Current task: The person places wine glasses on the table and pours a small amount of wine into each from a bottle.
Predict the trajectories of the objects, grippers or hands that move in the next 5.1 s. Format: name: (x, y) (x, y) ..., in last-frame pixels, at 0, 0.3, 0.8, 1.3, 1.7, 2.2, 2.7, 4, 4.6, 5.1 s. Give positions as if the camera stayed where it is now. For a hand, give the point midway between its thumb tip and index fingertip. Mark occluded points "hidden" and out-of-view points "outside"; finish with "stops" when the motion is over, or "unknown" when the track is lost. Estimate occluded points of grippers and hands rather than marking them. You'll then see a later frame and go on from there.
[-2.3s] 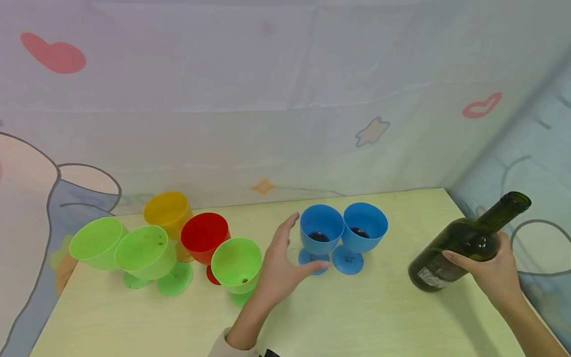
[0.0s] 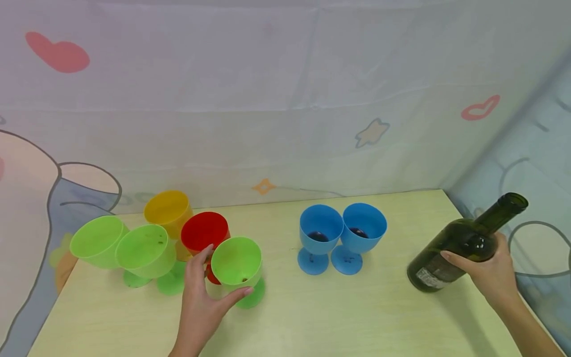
dark green wine bottle: (464, 244) (464, 244) (464, 244) (464, 244) (462, 244) (456, 245) (452, 244) (438, 244) (419, 250) (406, 253)
green plastic wine glass: (238, 269) (238, 269) (241, 269) (245, 271) (254, 271) (267, 271) (278, 267) (283, 263) (286, 263) (290, 261)
left hand: (234, 261) (236, 260) (241, 259) (246, 259) (254, 258) (266, 257) (276, 256) (282, 252) (286, 254) (290, 251)
right hand: (450, 236) (450, 237) (450, 237) (450, 238) (448, 237) (442, 238) (438, 239) (423, 238) (405, 242) (393, 248)

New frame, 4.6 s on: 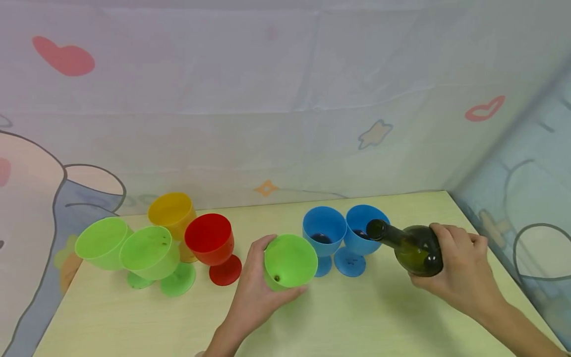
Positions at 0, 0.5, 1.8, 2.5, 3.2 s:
dark green wine bottle: (423, 252) (410, 256) (416, 248) stops
green plastic wine glass: (289, 265) (293, 263) (303, 263) stops
left hand: (289, 255) (293, 252) (303, 256) stops
right hand: (409, 244) (397, 250) (385, 245) stops

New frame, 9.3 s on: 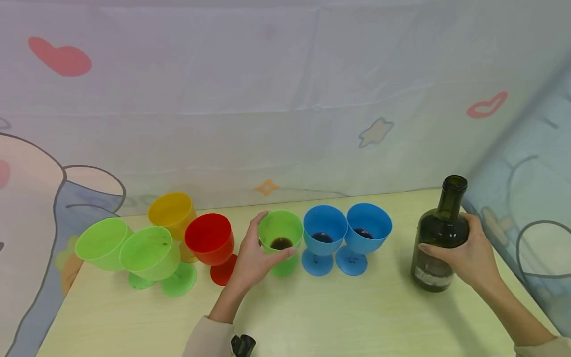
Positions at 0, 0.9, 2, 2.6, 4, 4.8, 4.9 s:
dark green wine bottle: (442, 234) (453, 237) (464, 243) stops
left hand: (279, 226) (276, 223) (217, 229) (211, 229) (210, 228) (213, 230) (214, 231)
right hand: (430, 225) (441, 231) (452, 237) stops

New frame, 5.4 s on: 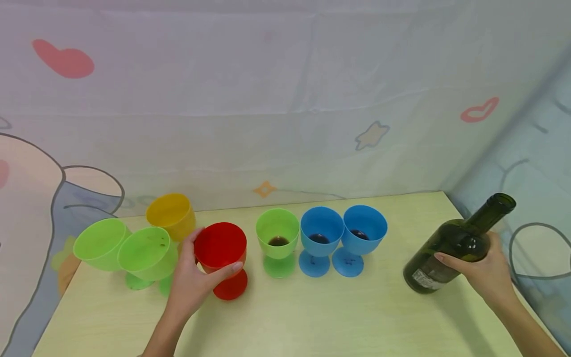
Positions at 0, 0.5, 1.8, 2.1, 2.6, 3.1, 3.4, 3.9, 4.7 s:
dark green wine bottle: (457, 244) (452, 244) (439, 240) (435, 240) (418, 244) (407, 254) (409, 255) (415, 254) (420, 250)
red plastic wine glass: (223, 256) (245, 265) (271, 274) (276, 276) (290, 276) (304, 276) stops
left hand: (222, 240) (246, 250) (273, 259) (277, 259) (292, 261) (303, 266) (308, 267) stops
right hand: (445, 239) (441, 238) (428, 231) (421, 233) (402, 240) (394, 252) stops

